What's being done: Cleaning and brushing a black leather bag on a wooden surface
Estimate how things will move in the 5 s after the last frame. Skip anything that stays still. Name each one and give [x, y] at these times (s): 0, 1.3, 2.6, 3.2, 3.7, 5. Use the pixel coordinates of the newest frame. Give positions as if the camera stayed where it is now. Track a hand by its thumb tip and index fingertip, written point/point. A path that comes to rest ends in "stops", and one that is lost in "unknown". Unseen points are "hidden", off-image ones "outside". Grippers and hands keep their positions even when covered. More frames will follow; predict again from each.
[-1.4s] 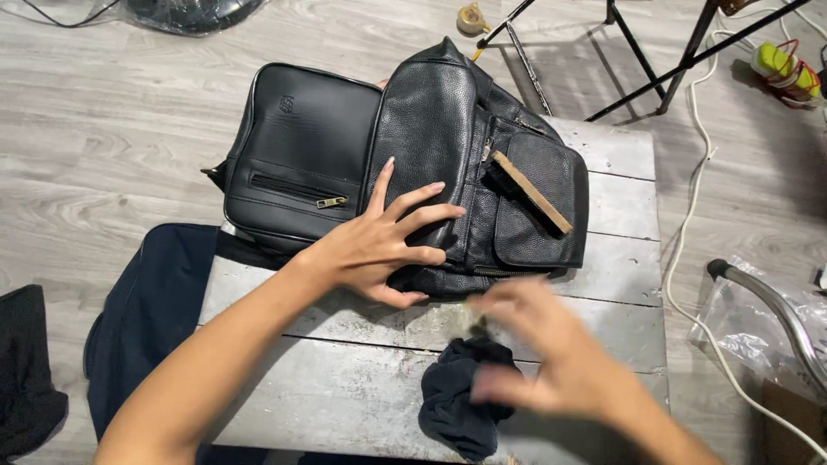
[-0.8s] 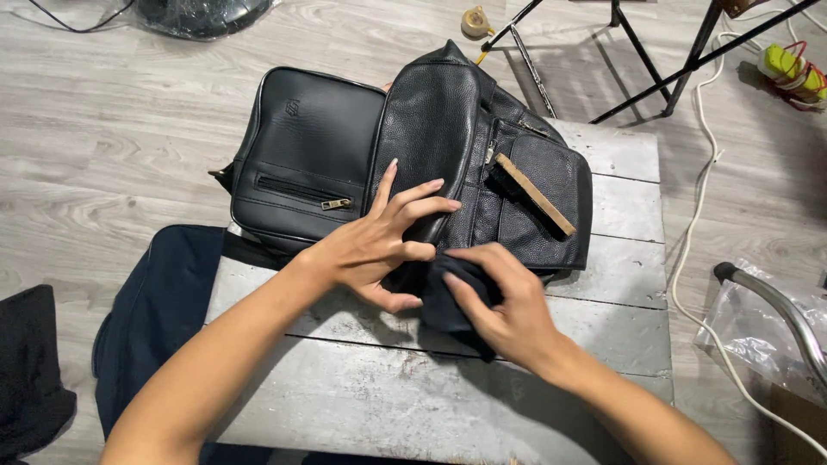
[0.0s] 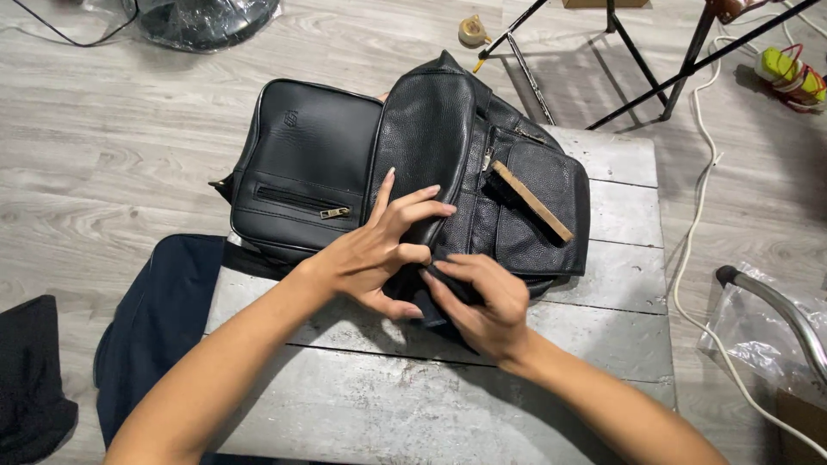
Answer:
dark navy cloth: [455, 300] [447, 306] [511, 321] [503, 328] [484, 332] [532, 339]
left hand: [420, 314]/[427, 260] [428, 321]/[436, 266] [430, 316]/[440, 263] stops
right hand: [431, 281]/[441, 267] [435, 307]/[434, 292] [515, 302]/[513, 284] [488, 306]/[486, 292] [495, 318]/[484, 293] [547, 317]/[535, 290]

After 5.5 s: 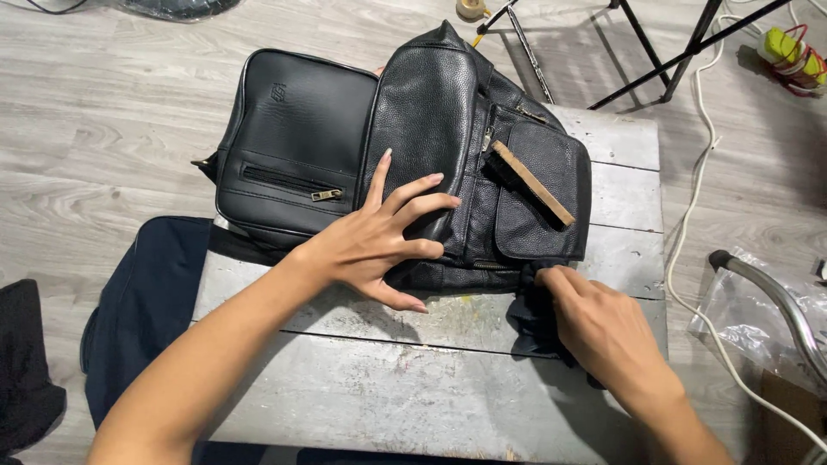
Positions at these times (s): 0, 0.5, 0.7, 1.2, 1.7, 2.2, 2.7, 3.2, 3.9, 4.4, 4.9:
dark navy cloth: [543, 320] [490, 307] [454, 316] [499, 318] [456, 323] [452, 324] [452, 323] [440, 320] [440, 322] [463, 326] [507, 340]
right hand: [570, 307]/[549, 271] [501, 303]/[489, 286] [450, 300]/[438, 289] [522, 310]/[499, 284] [464, 306]/[445, 295] [456, 308]/[444, 297] [461, 309]/[441, 299] [444, 302]/[436, 294] [431, 287]/[443, 289] [469, 316]/[462, 296] [523, 329]/[538, 334]

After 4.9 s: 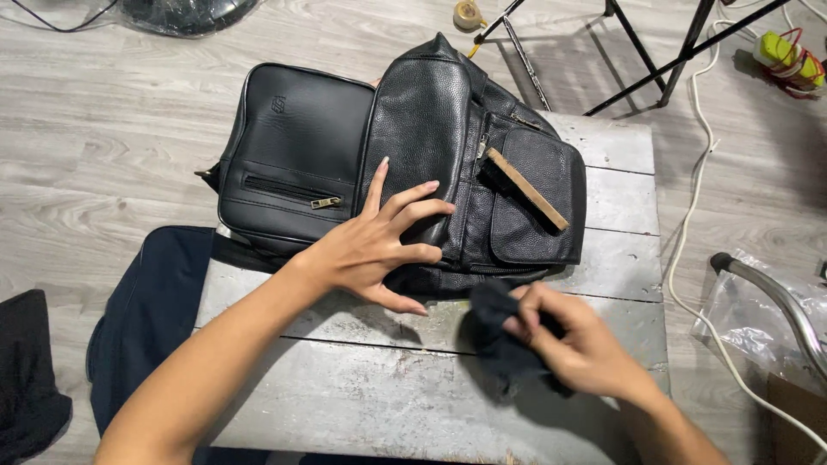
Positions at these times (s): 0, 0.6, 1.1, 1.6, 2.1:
dark navy cloth: [504, 341] [452, 346] [416, 377] [406, 376] [406, 376]
wooden brush with black bristles: [522, 190] [522, 190] [534, 182] [565, 162] [588, 170]
left hand: [428, 311]/[437, 257] [436, 368]/[478, 319] [416, 425]/[441, 389] [436, 270]/[434, 241] [404, 259]/[438, 215]
right hand: [520, 331]/[535, 335] [488, 364]/[505, 359] [546, 214]/[571, 190] [570, 177]/[569, 170] [553, 188]/[578, 192]

